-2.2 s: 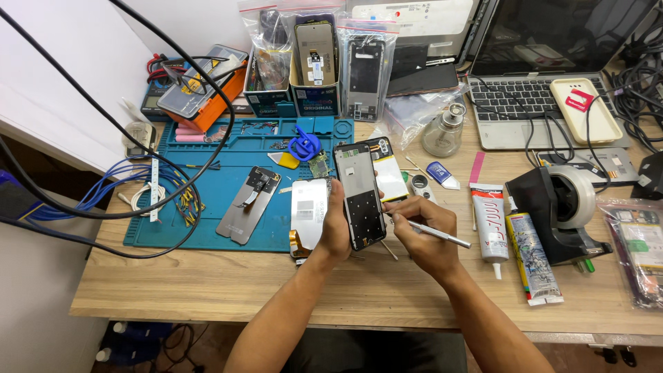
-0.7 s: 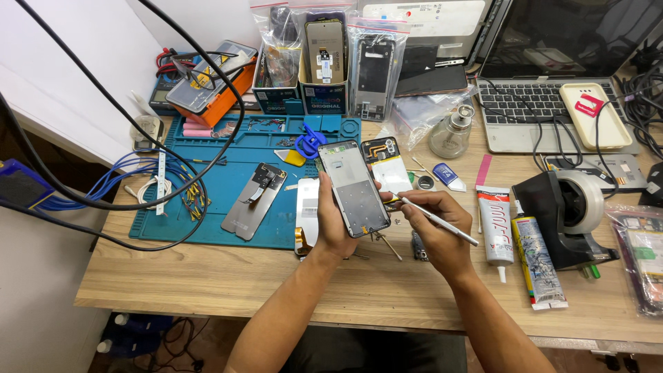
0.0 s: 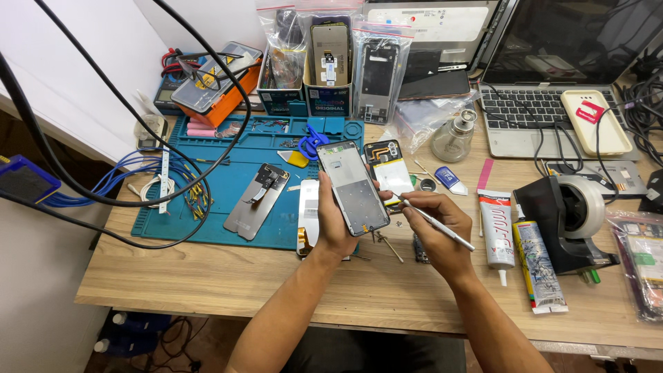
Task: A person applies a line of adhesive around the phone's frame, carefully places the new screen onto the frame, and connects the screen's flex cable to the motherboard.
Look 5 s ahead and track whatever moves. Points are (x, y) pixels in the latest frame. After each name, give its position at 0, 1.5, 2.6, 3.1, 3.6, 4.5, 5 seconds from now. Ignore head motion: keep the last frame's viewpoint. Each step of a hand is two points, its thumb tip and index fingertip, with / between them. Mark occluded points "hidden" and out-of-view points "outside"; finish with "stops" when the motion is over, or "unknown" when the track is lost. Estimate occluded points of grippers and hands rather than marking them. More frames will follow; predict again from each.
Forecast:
phone frame: (352, 189) (359, 192) (326, 179) (325, 179) (328, 180) (332, 180) (350, 188)
silver precision knife: (435, 222) (445, 216) (404, 241) (380, 250) (388, 261) (424, 222) (427, 237)
left hand: (321, 177)/(369, 172) (327, 185)/(384, 193) (294, 173)/(339, 160) (292, 172)/(338, 160) (295, 172)/(341, 162) (299, 173)/(347, 164) (317, 182)/(365, 171)
right hand: (405, 214)/(410, 208) (419, 203)/(421, 201) (381, 234)/(375, 230) (371, 250)/(367, 244) (375, 255)/(378, 256) (415, 216)/(407, 210) (402, 225)/(402, 216)

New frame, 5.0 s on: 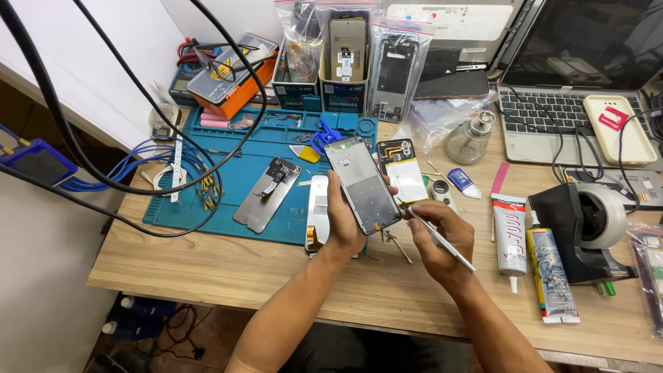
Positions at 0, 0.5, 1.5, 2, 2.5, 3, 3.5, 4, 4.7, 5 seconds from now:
phone frame: (363, 185) (356, 184) (354, 185) (370, 195) (394, 213) (407, 226) (406, 221) stops
silver precision knife: (439, 238) (445, 243) (438, 241) (435, 240) (448, 234) (456, 229) (463, 232) (478, 223) stops
left hand: (330, 177)/(379, 168) (322, 179)/(369, 166) (323, 183)/(363, 168) (341, 191)/(385, 182) (370, 202)/(404, 192) (389, 206)/(421, 193) (384, 204)/(424, 194) (381, 202)/(427, 209) (395, 210)/(431, 225) (389, 201)/(429, 214)
right hand: (414, 225)/(415, 216) (412, 223)/(411, 224) (413, 220)/(412, 223) (407, 217)/(407, 219) (420, 209)/(421, 210) (432, 203)/(432, 201) (438, 205)/(434, 216) (452, 203)/(448, 203) (449, 204)/(449, 211) (441, 209)/(443, 217)

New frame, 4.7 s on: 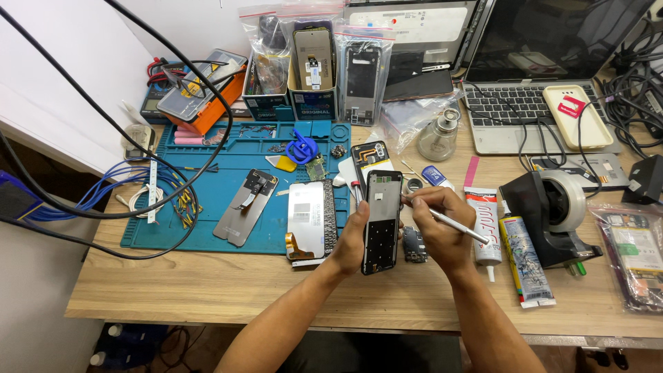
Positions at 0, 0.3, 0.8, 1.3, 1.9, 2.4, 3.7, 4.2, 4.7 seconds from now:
phone frame: (381, 221) (379, 218) (366, 207) (368, 208) (369, 211) (371, 213) (388, 228) (345, 207) (351, 212)
silver precision knife: (449, 221) (447, 223) (423, 233) (415, 232) (416, 235) (420, 235) (451, 223) (411, 226) (421, 225)
left hand: (368, 213)/(403, 224) (360, 204)/(400, 214) (341, 195)/(379, 187) (344, 199)/(381, 190) (343, 200)/(381, 190) (342, 202)/(386, 195) (365, 216)/(408, 211) (335, 185)/(367, 200) (342, 182)/(374, 206)
right hand: (417, 203)/(419, 209) (411, 208)/(412, 216) (395, 214)/(400, 213) (391, 210)/(395, 211) (392, 211)/(395, 214) (394, 210)/(396, 215) (416, 200)/(422, 199) (389, 217)/(396, 213) (397, 210)/(400, 207)

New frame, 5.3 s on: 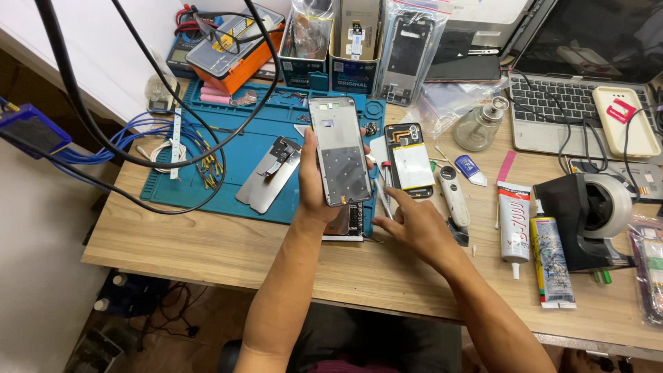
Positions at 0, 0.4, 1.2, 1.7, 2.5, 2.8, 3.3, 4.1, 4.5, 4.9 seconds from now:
phone frame: (340, 150) (347, 155) (367, 169) (393, 191) (390, 188) (388, 186) (392, 189) (396, 193) (395, 191) (385, 179)
silver precision knife: (384, 202) (386, 226) stops
wooden cotton swab: (407, 235) (407, 235) (415, 191) (444, 162) (447, 162) (428, 186) (448, 168) (441, 167) (422, 191) (402, 215)
left hand: (308, 136)/(363, 134) (318, 139)/(368, 140) (343, 145)/(395, 161) (384, 165)/(418, 187) (374, 157)/(418, 188) (376, 163)/(413, 181) (383, 171)/(415, 187) (386, 186)/(418, 199) (384, 182)/(414, 195) (373, 168)/(405, 178)
right hand: (380, 224)/(390, 197) (416, 233)/(415, 221) (432, 199)/(421, 193) (450, 178)/(440, 176) (449, 176)/(438, 173) (437, 191)/(426, 193) (452, 179)/(459, 178) (446, 175)/(440, 175) (433, 197)/(425, 199) (413, 219)/(404, 223)

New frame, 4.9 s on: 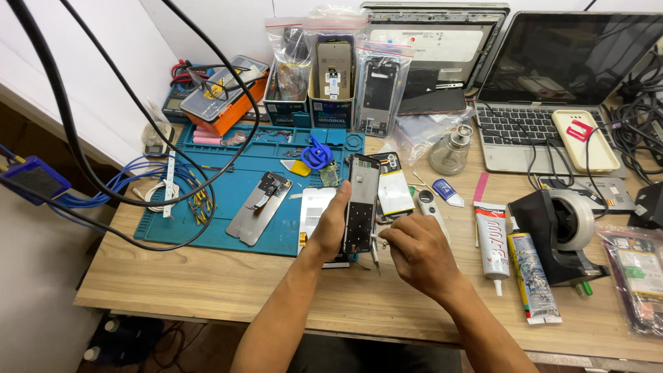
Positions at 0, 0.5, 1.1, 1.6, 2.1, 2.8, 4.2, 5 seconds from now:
phone frame: (362, 204) (332, 187) (377, 241) (356, 211) (345, 208) (344, 207) (350, 210) (361, 217)
wooden cotton swab: (380, 237) (394, 241) hidden hidden hidden hidden hidden hidden
left hand: (349, 195)/(380, 202) (304, 171)/(348, 175) (357, 195)/(404, 217) (354, 257)/(369, 182) (344, 234)/(355, 179) (310, 195)/(377, 192) (321, 207)/(381, 201) (344, 222)/(390, 208)
right hand: (391, 241)/(383, 245) (397, 250)/(394, 241) (412, 252)/(384, 208) (363, 264)/(406, 183) (348, 268)/(365, 227) (367, 241)/(376, 224) (368, 245)/(374, 225) (370, 230)/(368, 226)

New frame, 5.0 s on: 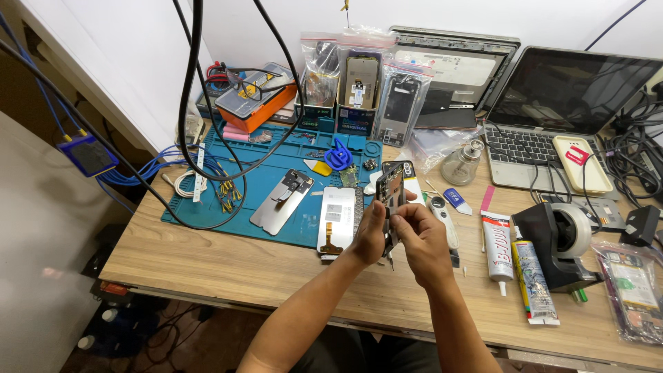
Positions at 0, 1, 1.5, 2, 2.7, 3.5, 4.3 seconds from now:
phone frame: (391, 209) (386, 200) (394, 188) (301, 160) (309, 212) (341, 208) (375, 172)
silver-backed screen with orange flex cable: (337, 219) (337, 219) (337, 219) (337, 219) (337, 212) (408, 206) (507, 154)
left hand: (379, 209)/(416, 204) (395, 190)/(403, 194) (384, 187)/(377, 177) (284, 159)/(322, 147) (303, 212)/(323, 209) (310, 206)/(364, 200) (356, 168)/(391, 167)
right hand: (396, 222)/(395, 219) (402, 225)/(413, 206) (409, 205)/(410, 192) (377, 218)/(378, 208) (344, 240)/(355, 211) (402, 217)/(402, 203) (442, 203)/(488, 164)

